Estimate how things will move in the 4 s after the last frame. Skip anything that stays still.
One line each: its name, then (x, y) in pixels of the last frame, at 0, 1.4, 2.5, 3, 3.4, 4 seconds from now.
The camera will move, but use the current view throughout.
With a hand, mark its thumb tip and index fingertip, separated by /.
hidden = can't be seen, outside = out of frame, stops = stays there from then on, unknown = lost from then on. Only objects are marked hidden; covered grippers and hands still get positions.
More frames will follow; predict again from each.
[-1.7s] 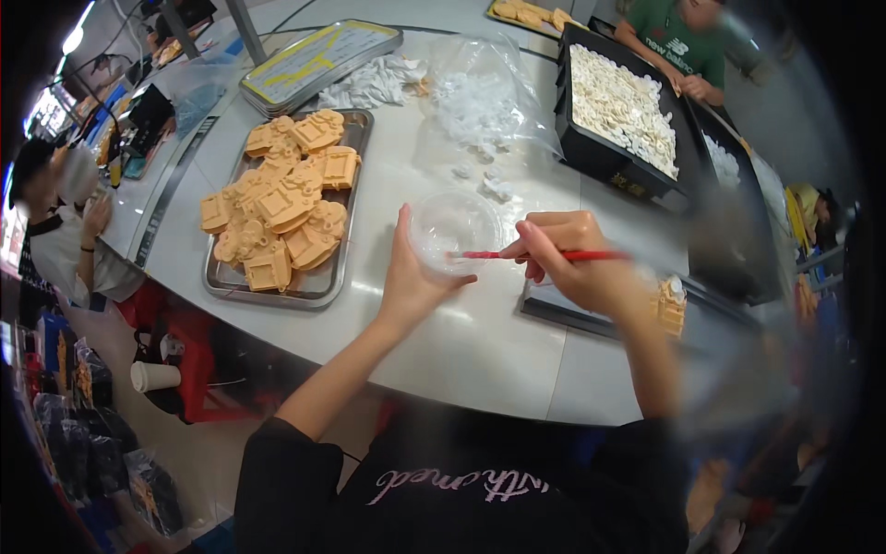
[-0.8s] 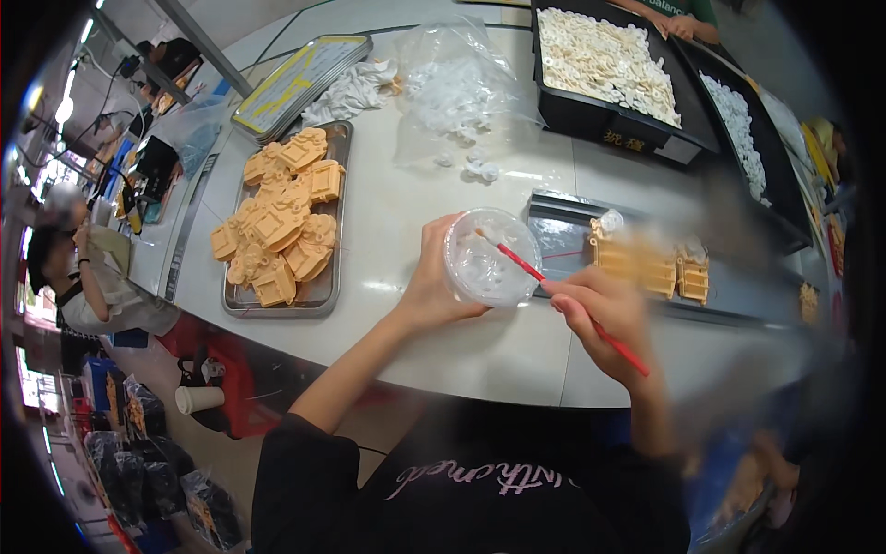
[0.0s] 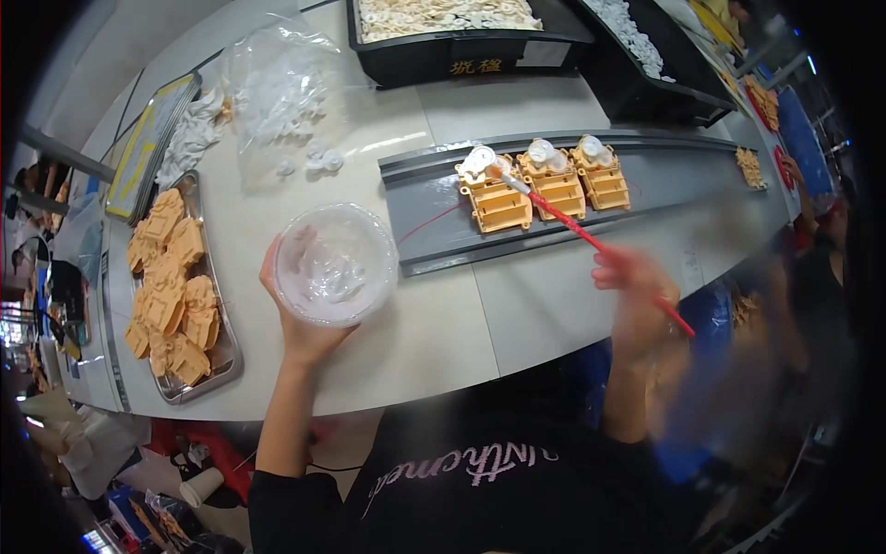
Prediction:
clear plastic cup: (334, 266) (356, 269) (335, 277) (333, 273) (338, 277) (360, 288)
red-handled brush: (588, 240) (512, 306) (620, 265) (639, 257) (632, 269) (468, 353)
left hand: (372, 304)/(284, 237) (387, 307)/(294, 247) (370, 311)/(275, 258) (368, 300)/(276, 251) (371, 306)/(278, 254) (388, 321)/(297, 266)
right hand: (637, 256)/(605, 245) (574, 306)/(541, 308) (651, 279)/(616, 265) (665, 239)/(632, 242) (679, 273)/(633, 270) (481, 356)/(468, 349)

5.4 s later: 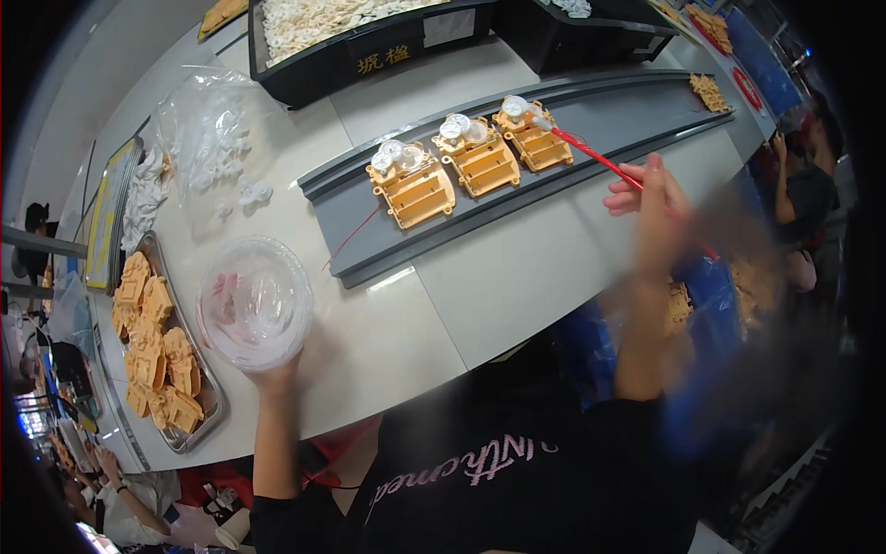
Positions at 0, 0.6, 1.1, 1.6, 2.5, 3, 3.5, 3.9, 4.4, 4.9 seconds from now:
clear plastic cup: (255, 305) (284, 299) (202, 300) (201, 294) (206, 280) stops
red-handled brush: (627, 179) (601, 188) (259, 319) (262, 307) (206, 249) (231, 234) stops
orange gearbox base with white gears: (411, 186) (411, 186) (411, 186) (411, 186) (411, 186) (411, 186) (411, 186) (389, 196) (380, 196) (449, 263)
left hand: (300, 319)/(210, 290) (329, 318)/(221, 287) (243, 300)/(194, 288) (239, 307)/(190, 296) (252, 303)/(193, 299) (248, 321)/(188, 322) (371, 337)/(365, 305) (369, 259)/(376, 231) (318, 191)/(328, 181) (352, 260)/(409, 230)
right hand: (660, 158)/(625, 165) (671, 195)/(625, 197) (286, 343)/(237, 308) (435, 220)/(425, 205) (194, 213)/(219, 223) (320, 216)/(323, 197) (433, 196)/(431, 196) (428, 207)/(415, 203) (418, 207)/(408, 206) (488, 338)/(481, 318)

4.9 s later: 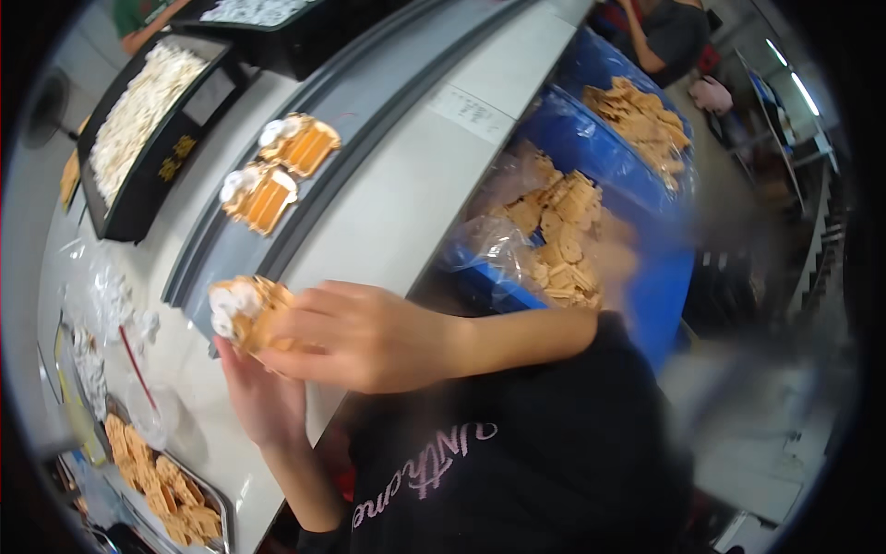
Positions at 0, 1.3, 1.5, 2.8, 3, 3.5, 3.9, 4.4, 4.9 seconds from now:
orange gearbox base with white gears: (251, 313) (414, 325) (402, 328) (385, 347) (379, 347) (382, 349) (383, 355) (386, 358) (375, 362)
orange gearbox cover: hidden (488, 309) (439, 320) (413, 330) (405, 332) (411, 333) (414, 346) (417, 356) (408, 367)
left hand: (210, 344)/(239, 295) (375, 347)/(381, 287) (379, 340)/(394, 287) (390, 354)/(384, 310) (363, 361)/(371, 304) (395, 347)/(379, 304) (396, 361)/(380, 325) (407, 375)/(387, 346) (413, 395)/(379, 359)
right hand: (317, 356)/(291, 345) (514, 286)/(504, 242) (460, 314)/(440, 270) (415, 349)/(408, 286) (419, 364)/(388, 296) (433, 357)/(395, 300) (422, 330)/(404, 302) (423, 351)/(419, 323) (414, 371)/(412, 336)

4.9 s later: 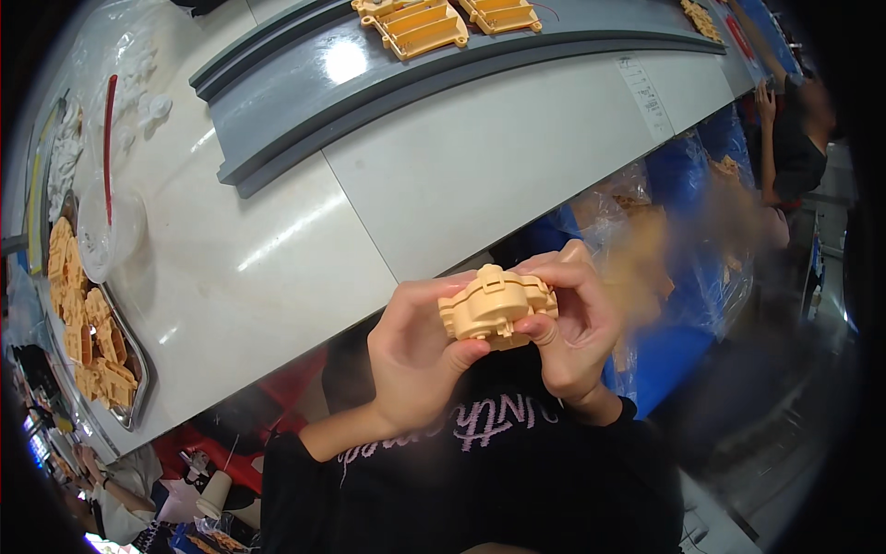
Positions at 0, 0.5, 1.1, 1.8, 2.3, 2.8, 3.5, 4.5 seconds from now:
orange gearbox base with white gears: (497, 294) (497, 293) (513, 303) (472, 345) (480, 373) (480, 379) (57, 309) hidden
orange gearbox cover: (498, 312) (503, 311) (523, 322) (480, 363) (486, 389) (486, 391) (53, 304) hidden
left hand: (489, 349)/(458, 282) (508, 357)/(470, 282) (520, 359)/(490, 284) (497, 382)/(464, 307) (474, 386)/(473, 341) (480, 389)/(473, 348) (40, 315)/(49, 323) (299, 181)/(301, 111)
right hand: (506, 321)/(522, 276) (525, 314)/(521, 265) (542, 324)/(537, 276) (502, 383)/(506, 304) (483, 388)/(499, 353) (484, 399)/(496, 362) (514, 224)/(497, 199) (434, 36)/(438, 32)

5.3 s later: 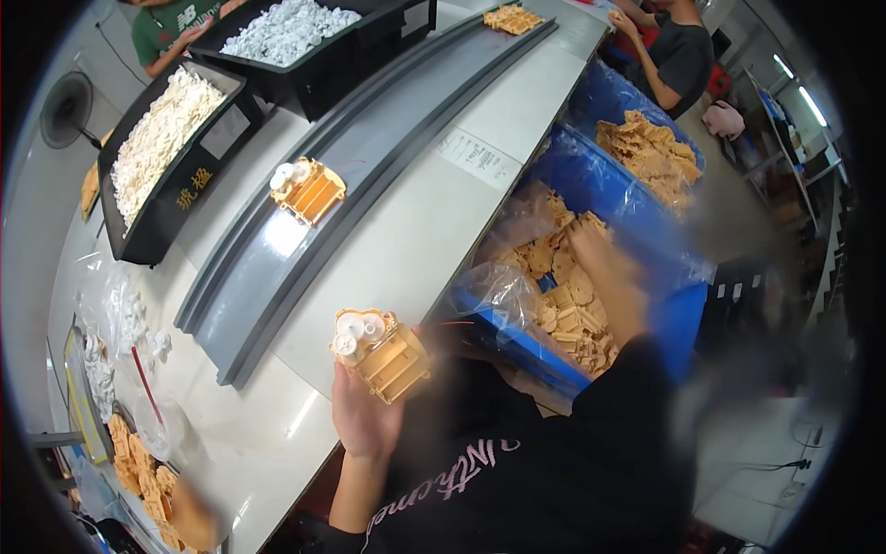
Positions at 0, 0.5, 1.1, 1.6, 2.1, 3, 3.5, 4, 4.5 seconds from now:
orange gearbox base with white gears: (381, 355) (383, 360) (391, 363) (416, 364) (411, 372) (386, 364) (386, 366) (381, 372) (386, 381)
orange gearbox cover: hidden hidden (544, 257) (428, 362) (408, 375) (382, 363) (382, 365) (377, 373) (386, 391)
left hand: (329, 360)/(365, 317) (336, 366)/(367, 325) (342, 372)/(371, 326) (380, 369)/(393, 324) (386, 388)/(384, 342) (335, 396)/(350, 342) (346, 395)/(354, 338) (362, 378)/(353, 350) (381, 412)/(363, 383)
right hand: (576, 242)/(571, 231) (533, 264)/(538, 237) (546, 255)/(553, 245) (447, 353)/(436, 316) (428, 353)/(425, 321) (404, 391)/(376, 337) (415, 386)/(386, 337) (399, 377)/(383, 329) (399, 388)/(390, 357)

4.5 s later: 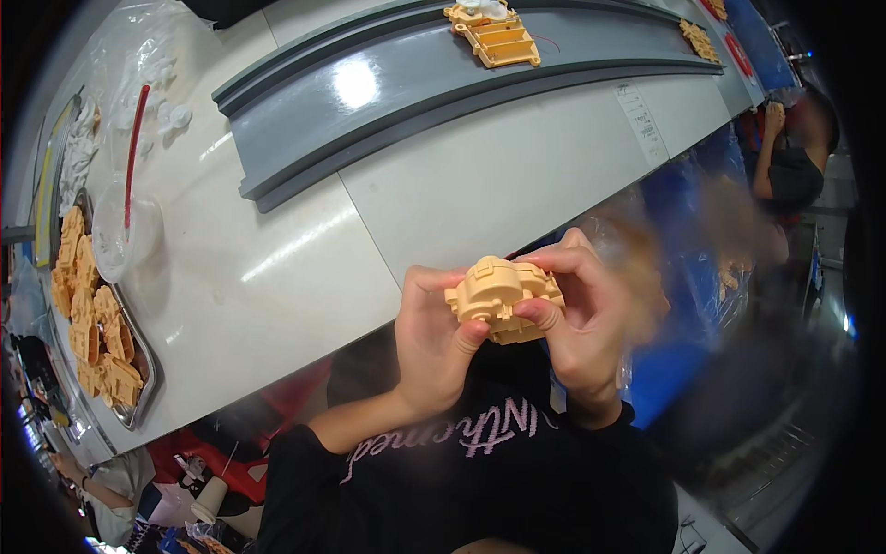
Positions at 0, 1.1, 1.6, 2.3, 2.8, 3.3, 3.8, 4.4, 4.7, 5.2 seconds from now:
orange gearbox base with white gears: (503, 289) (436, 245) (182, 373) (116, 373) stops
orange gearbox base with white gears: (493, 33) (493, 33) (493, 33) (488, 30) (470, 68) (441, 247) (452, 261) (512, 276) (510, 290) (509, 284)
orange gearbox cover: (505, 302) (437, 240) (179, 370) (113, 369) stops
orange gearbox cover: hidden hidden hidden hidden hidden hidden hidden (587, 299) (526, 292) (514, 293)
left hand: (482, 324)/(459, 276) (441, 293)/(379, 204) (196, 383)/(151, 366) (144, 406)/(121, 401) (412, 176)/(421, 122) (386, 242)/(430, 202) (413, 265)/(439, 220) (480, 281)/(493, 226) (483, 284)/(495, 231) (489, 289)/(481, 238)
right hand: (508, 304)/(523, 263) (499, 259)/(478, 228) (355, 363)/(322, 315) (524, 57)/(518, 42) (503, 115)/(496, 104) (630, 249)/(633, 241) (608, 234)/(615, 230) (599, 286)/(615, 248) (530, 279)/(539, 246) (530, 279)/(544, 241)

